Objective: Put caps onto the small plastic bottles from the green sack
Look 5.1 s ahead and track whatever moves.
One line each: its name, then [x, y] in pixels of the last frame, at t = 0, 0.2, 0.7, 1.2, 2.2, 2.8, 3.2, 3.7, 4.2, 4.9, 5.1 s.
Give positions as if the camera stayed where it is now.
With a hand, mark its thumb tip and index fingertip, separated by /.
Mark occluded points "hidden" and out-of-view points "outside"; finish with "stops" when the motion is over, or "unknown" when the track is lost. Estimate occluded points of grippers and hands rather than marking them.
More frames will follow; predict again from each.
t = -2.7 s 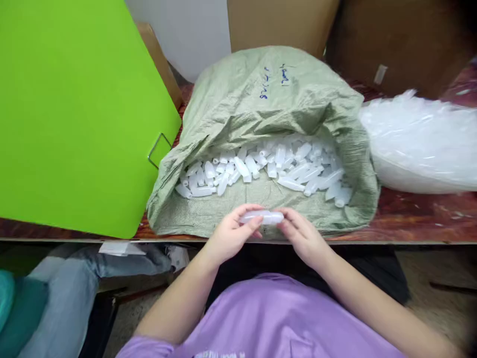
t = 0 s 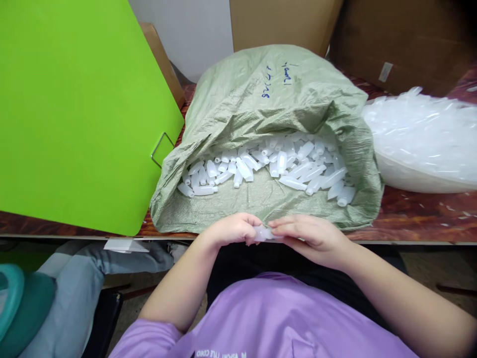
small translucent plastic bottle: [259, 234] [259, 241] [259, 252] [264, 234] [268, 245] [267, 257] [265, 255] hidden hidden hidden hidden
small translucent bottle cap: [271, 234] [270, 242] [273, 235] [276, 229] [282, 244] [282, 257] hidden hidden hidden hidden hidden
left hand: [251, 241]/[258, 241] [251, 248]/[260, 250] [250, 255]/[260, 263] [259, 250]/[260, 247] [264, 260]/[264, 258] [265, 275]/[261, 272] [265, 256]/[262, 255] [268, 277]/[259, 246] [250, 169]/[241, 169] [256, 178]/[249, 170] [249, 189]/[250, 177]
right hand: [286, 240]/[271, 238] [287, 251]/[271, 251] [292, 276]/[273, 280] [272, 234]/[273, 232] [282, 238]/[282, 253] [271, 260]/[286, 262] [265, 249]/[283, 261] [287, 174]/[291, 175] [280, 176]/[285, 172] [278, 205]/[277, 199] [285, 211]/[282, 204]

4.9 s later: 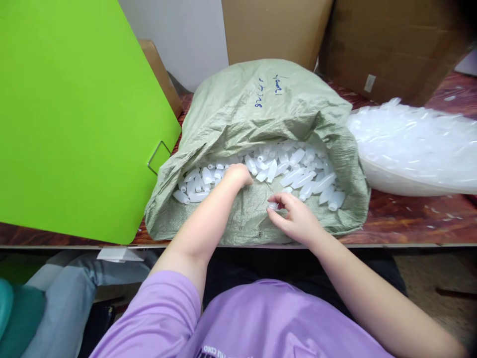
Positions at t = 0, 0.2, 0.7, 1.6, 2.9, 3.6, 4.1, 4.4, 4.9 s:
pair of small plastic bottles: hidden [248, 184] [246, 207] [257, 229] [257, 221] [254, 224] [251, 224] [244, 219] [239, 218]
small translucent bottle cap: [274, 206] [279, 212] [270, 213] [268, 235] [267, 227] [263, 230] [261, 228] [243, 225] [232, 216]
small translucent bottle cap: hidden hidden [245, 174] [245, 174] [245, 174] [245, 174] [245, 174] [250, 184] [260, 206]
left hand: [250, 184]/[244, 176] [244, 196]/[245, 184] [238, 209]/[237, 205] [249, 234]/[259, 219] [248, 230]/[253, 208] [249, 231]/[251, 211] [245, 231]/[248, 212] [247, 226]/[243, 208] [250, 224]/[248, 214]
right hand: [270, 211]/[269, 205] [277, 217]/[275, 210] [268, 218]/[267, 211] [266, 241]/[262, 232] [265, 235]/[264, 224] [262, 236]/[256, 230] [261, 201]/[261, 205] [244, 176]/[246, 172] [260, 211]/[254, 203]

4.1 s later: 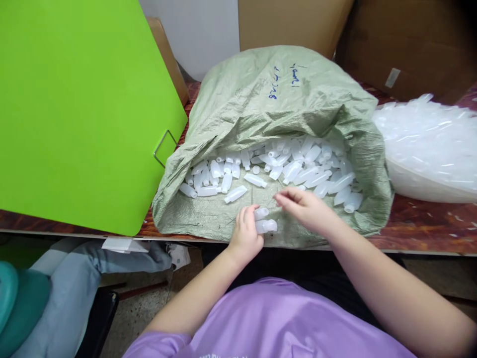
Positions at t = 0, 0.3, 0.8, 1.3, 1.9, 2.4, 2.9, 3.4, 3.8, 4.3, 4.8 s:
pair of small plastic bottles: [261, 221] [255, 215] [250, 215] [260, 234] [272, 250] [273, 248] [272, 258] [267, 253] hidden hidden hidden
small translucent bottle cap: [272, 226] [253, 222] [242, 213] [261, 220] [275, 243] hidden hidden hidden hidden hidden hidden
small translucent bottle cap: [256, 169] [262, 180] [274, 203] [282, 225] [295, 259] [296, 249] [294, 261] hidden hidden hidden hidden
left hand: [254, 228]/[258, 209] [257, 223]/[253, 204] [262, 222]/[259, 211] [272, 242]/[269, 247] [285, 263]/[283, 250] [280, 256]/[281, 241] [280, 268]/[282, 255] [277, 271]/[273, 250] [275, 257]/[272, 241] [268, 261]/[271, 245] [295, 274]/[301, 261]
right hand: [274, 198]/[273, 202] [253, 171]/[256, 166] [273, 209]/[266, 200] [296, 245]/[275, 237] [285, 249]/[287, 269] [300, 249]/[291, 254] [289, 265]/[292, 271] [292, 190]/[303, 188] unknown

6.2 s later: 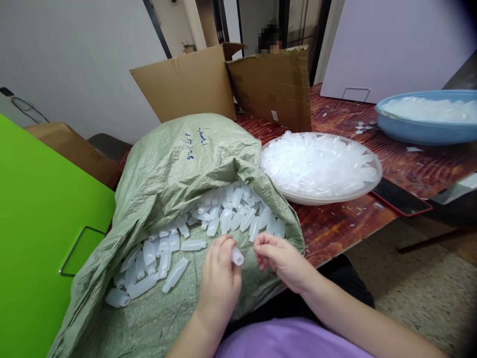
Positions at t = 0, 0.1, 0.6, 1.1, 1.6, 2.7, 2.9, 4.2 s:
small translucent plastic bottle: [236, 256] [223, 254] [181, 267] [184, 272] [167, 289] [182, 286] [181, 287] [180, 346]
small translucent plastic bottle: [175, 274] [175, 274] [179, 275] [183, 277] [189, 278] [213, 280] [212, 284] [206, 335]
small translucent bottle cap: hidden hidden hidden hidden [204, 257] [227, 277] [226, 281] [214, 339]
left hand: [230, 258]/[235, 247] [226, 257]/[228, 251] [182, 270]/[182, 260] [179, 280]/[182, 265] [177, 275]/[180, 270] [199, 276]/[196, 283] [199, 278]/[196, 286] [199, 334]/[201, 326]
right hand: [256, 249]/[259, 252] [277, 236]/[279, 235] [263, 231]/[261, 227] [213, 220]/[217, 215] [204, 267]/[197, 250] [224, 283]/[230, 283] [222, 288]/[228, 289] [230, 245]/[231, 241]

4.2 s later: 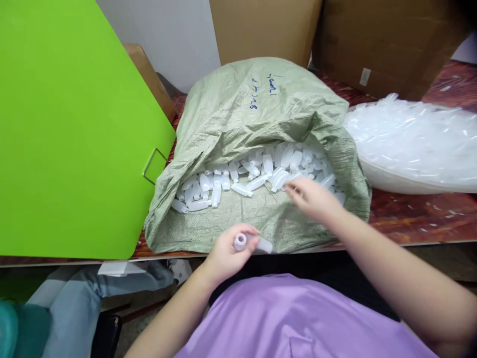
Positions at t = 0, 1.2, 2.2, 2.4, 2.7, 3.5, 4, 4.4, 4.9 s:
small translucent plastic bottle: [240, 242] [265, 232] [273, 249] [268, 245] [265, 249] [269, 270] [272, 271] hidden hidden
small translucent bottle cap: hidden [279, 186] [283, 244] [277, 240] [275, 245] [279, 261] [281, 270] hidden hidden
left hand: [256, 240]/[257, 237] [275, 239]/[274, 231] [285, 266]/[279, 263] [285, 271]/[274, 254] [283, 271]/[273, 259] [285, 303]/[278, 294] [284, 291]/[282, 284] unknown
right hand: [287, 191]/[283, 190] [281, 191]/[276, 181] [276, 241]/[281, 245] [277, 252]/[271, 239] [276, 251]/[270, 242] [275, 285]/[281, 271] [276, 256]/[280, 246] [335, 186]/[340, 191] [331, 185]/[337, 180]

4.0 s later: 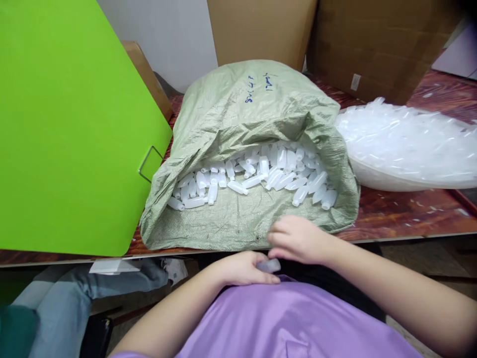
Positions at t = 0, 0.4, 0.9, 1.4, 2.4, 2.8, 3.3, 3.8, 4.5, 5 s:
small translucent plastic bottle: [212, 192] [212, 192] [212, 192] [233, 191] [253, 232] [261, 227] [264, 227] [267, 232] [268, 253] hidden
small translucent bottle cap: hidden hidden hidden [275, 212] [266, 234] [277, 228] [277, 229] [281, 234] [282, 259] hidden
right hand: [271, 250]/[275, 241] [328, 183]/[332, 189] [324, 182]/[330, 178] [274, 219]/[269, 206] [279, 248]/[267, 248] [277, 219]/[275, 237] [278, 226]/[272, 230] [273, 240]/[274, 229] [287, 190]/[288, 192] [292, 172]/[296, 173]

